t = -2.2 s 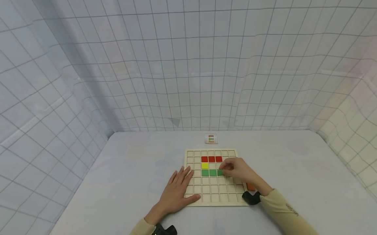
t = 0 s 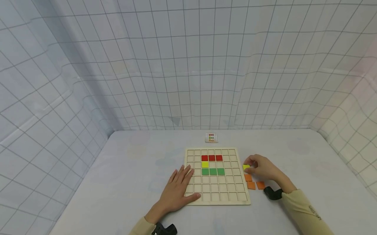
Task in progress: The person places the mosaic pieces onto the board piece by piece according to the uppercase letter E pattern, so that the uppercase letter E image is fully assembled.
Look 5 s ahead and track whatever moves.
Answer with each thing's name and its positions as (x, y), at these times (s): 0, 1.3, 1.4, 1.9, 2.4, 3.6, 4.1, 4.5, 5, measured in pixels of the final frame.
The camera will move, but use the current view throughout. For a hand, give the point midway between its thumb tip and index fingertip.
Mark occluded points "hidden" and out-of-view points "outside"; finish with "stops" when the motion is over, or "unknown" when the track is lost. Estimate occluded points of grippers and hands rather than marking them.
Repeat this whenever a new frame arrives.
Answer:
yellow square tile: (246, 167) (235, 169) (230, 170) (211, 178) (206, 180) stops
right hand: (239, 169) (228, 171) (223, 172) (207, 177) (201, 178) (205, 184) (231, 177) (239, 179) (242, 177)

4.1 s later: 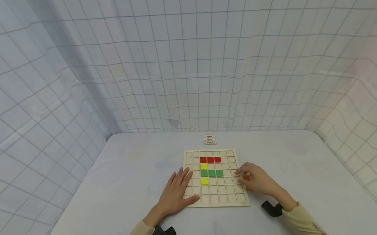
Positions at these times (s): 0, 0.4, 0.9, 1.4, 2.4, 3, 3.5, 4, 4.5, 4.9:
orange square tile: (247, 178) (247, 178) (247, 178) (247, 175) (223, 183) (206, 190) stops
right hand: (230, 179) (238, 180) (241, 178) (242, 176) (218, 184) (201, 189) (200, 189) (202, 192) (224, 186) (240, 187)

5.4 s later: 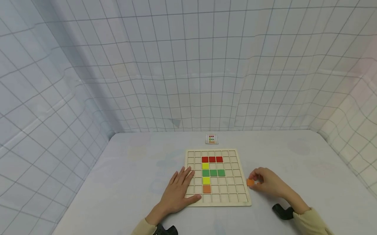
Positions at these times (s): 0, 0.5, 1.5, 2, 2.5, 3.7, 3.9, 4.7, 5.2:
orange square tile: (250, 183) (250, 178) (224, 185) (216, 189) stops
orange square tile: (261, 186) (261, 186) (261, 186) (261, 186) (261, 186) (261, 186) (261, 186) (258, 189) (253, 187)
right hand: (244, 184) (243, 179) (217, 186) (210, 188) (211, 188) (240, 186) (248, 188) (251, 190) (245, 187)

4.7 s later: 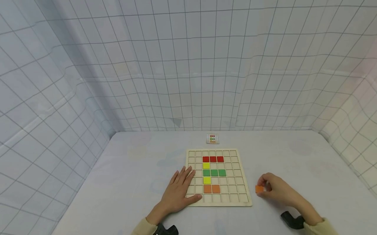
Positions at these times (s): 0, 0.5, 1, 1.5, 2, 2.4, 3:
orange square tile: (259, 189) (253, 187) (242, 180) (227, 188) stops
right hand: (252, 190) (246, 187) (235, 182) (220, 189) stops

